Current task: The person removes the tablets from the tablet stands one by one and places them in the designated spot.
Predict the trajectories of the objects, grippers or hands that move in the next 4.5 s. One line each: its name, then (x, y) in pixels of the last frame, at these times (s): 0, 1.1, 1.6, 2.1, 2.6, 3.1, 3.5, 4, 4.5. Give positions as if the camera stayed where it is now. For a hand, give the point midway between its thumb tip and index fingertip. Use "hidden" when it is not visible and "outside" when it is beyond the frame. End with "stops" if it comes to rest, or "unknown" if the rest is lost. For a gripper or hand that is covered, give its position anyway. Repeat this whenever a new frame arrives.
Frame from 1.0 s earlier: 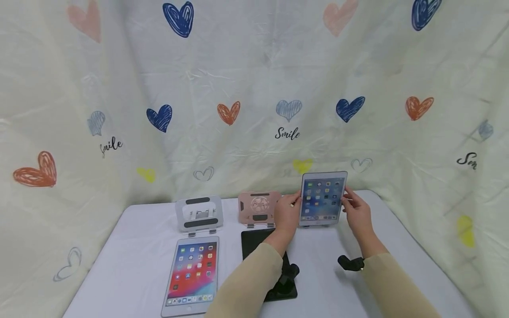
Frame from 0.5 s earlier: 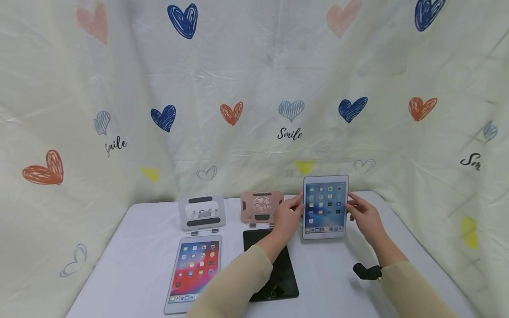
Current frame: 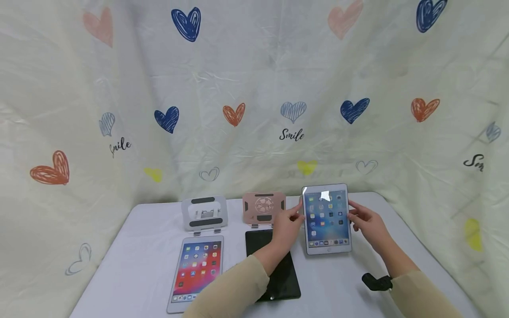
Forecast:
white tablet with blue screen: (327, 219) (331, 241) (335, 250) (335, 255) (339, 260) (339, 260) (339, 261) (339, 261) hidden
left hand: (312, 208) (312, 231) (316, 242) (316, 248) (324, 259) stops
right hand: (356, 206) (357, 228) (359, 236) (359, 239) (361, 243) (361, 246) stops

